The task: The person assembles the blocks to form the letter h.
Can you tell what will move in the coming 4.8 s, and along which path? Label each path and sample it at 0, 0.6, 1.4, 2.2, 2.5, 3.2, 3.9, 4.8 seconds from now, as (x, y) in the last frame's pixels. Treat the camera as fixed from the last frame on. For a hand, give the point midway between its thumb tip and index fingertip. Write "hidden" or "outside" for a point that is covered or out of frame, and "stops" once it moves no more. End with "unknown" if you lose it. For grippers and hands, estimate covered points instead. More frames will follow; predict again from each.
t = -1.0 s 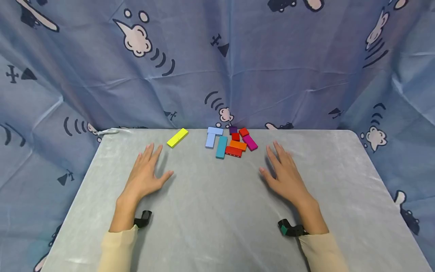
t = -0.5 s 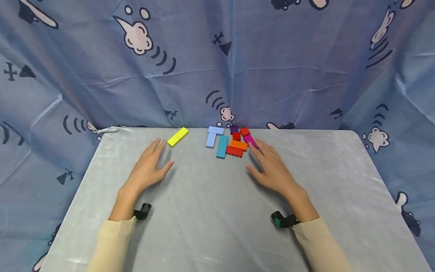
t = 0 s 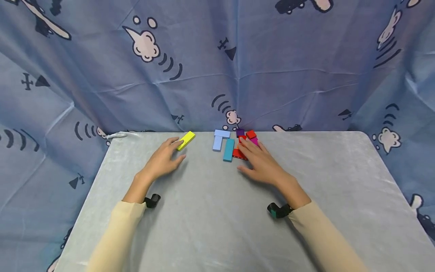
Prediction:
yellow block: (186, 141) (187, 140) (186, 141) (186, 145) (187, 155) (195, 191) (212, 220) (213, 229)
teal block: (229, 150) (229, 150) (228, 149) (228, 151) (227, 151) (226, 156) (228, 163) (223, 180)
left hand: (192, 149) (194, 141) (193, 144) (193, 150) (193, 156) (206, 188) (223, 217) (228, 226)
right hand: (245, 156) (237, 150) (233, 151) (233, 151) (232, 151) (230, 156) (231, 165) (227, 183)

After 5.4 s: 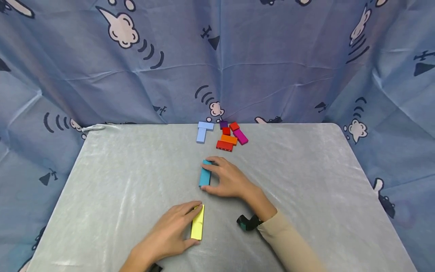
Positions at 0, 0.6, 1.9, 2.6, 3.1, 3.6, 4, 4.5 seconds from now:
teal block: (205, 174) (202, 178) (200, 189) stops
right hand: (209, 176) (206, 181) (204, 191) stops

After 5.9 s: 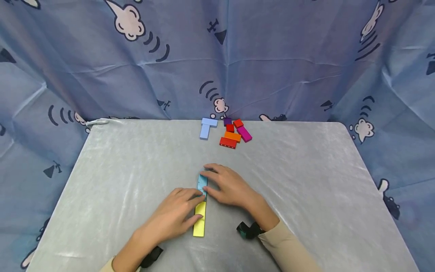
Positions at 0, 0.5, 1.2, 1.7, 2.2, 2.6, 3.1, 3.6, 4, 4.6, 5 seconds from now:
light blue block: (205, 131) (205, 131) (205, 131) (205, 131) (205, 131) (205, 131) (205, 131) (204, 132) (204, 138) (203, 147) (202, 154)
right hand: (210, 181) (217, 174) (215, 174) (214, 171) (217, 156) (212, 144) (209, 137) (210, 136) (209, 139) (208, 147) (206, 156)

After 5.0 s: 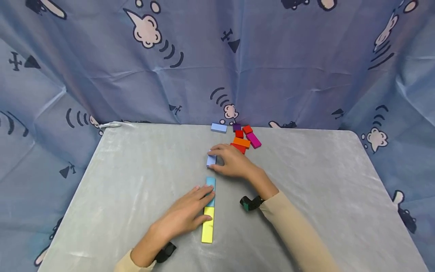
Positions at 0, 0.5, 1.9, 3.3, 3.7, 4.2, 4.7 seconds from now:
light blue block: (211, 159) (212, 168) stops
right hand: (216, 161) (217, 169) (215, 171) (222, 156) (224, 147) (222, 133) (221, 130)

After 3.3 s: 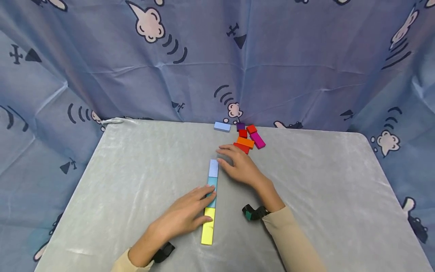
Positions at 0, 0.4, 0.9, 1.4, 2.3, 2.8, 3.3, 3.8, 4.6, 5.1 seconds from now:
light blue block: (222, 126) (222, 126) (222, 126) (217, 126) (221, 139) (220, 141) (216, 147) (216, 151) stops
right hand: (224, 156) (226, 146) (225, 133) (224, 129) (223, 139) (226, 140) (222, 150) (221, 153) stops

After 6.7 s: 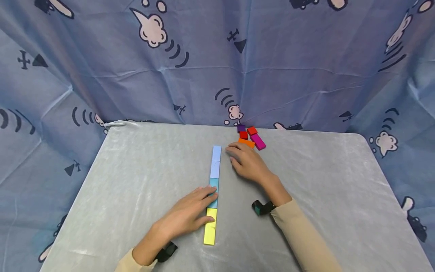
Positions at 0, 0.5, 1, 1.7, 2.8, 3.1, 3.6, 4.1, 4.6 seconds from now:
long red block: hidden hidden hidden (245, 165) (246, 175) (247, 181) (249, 198) (250, 211) (249, 225)
right hand: (235, 153) (238, 155) (242, 158) (249, 166) (251, 175) (252, 181) (253, 197) (254, 211) (253, 226)

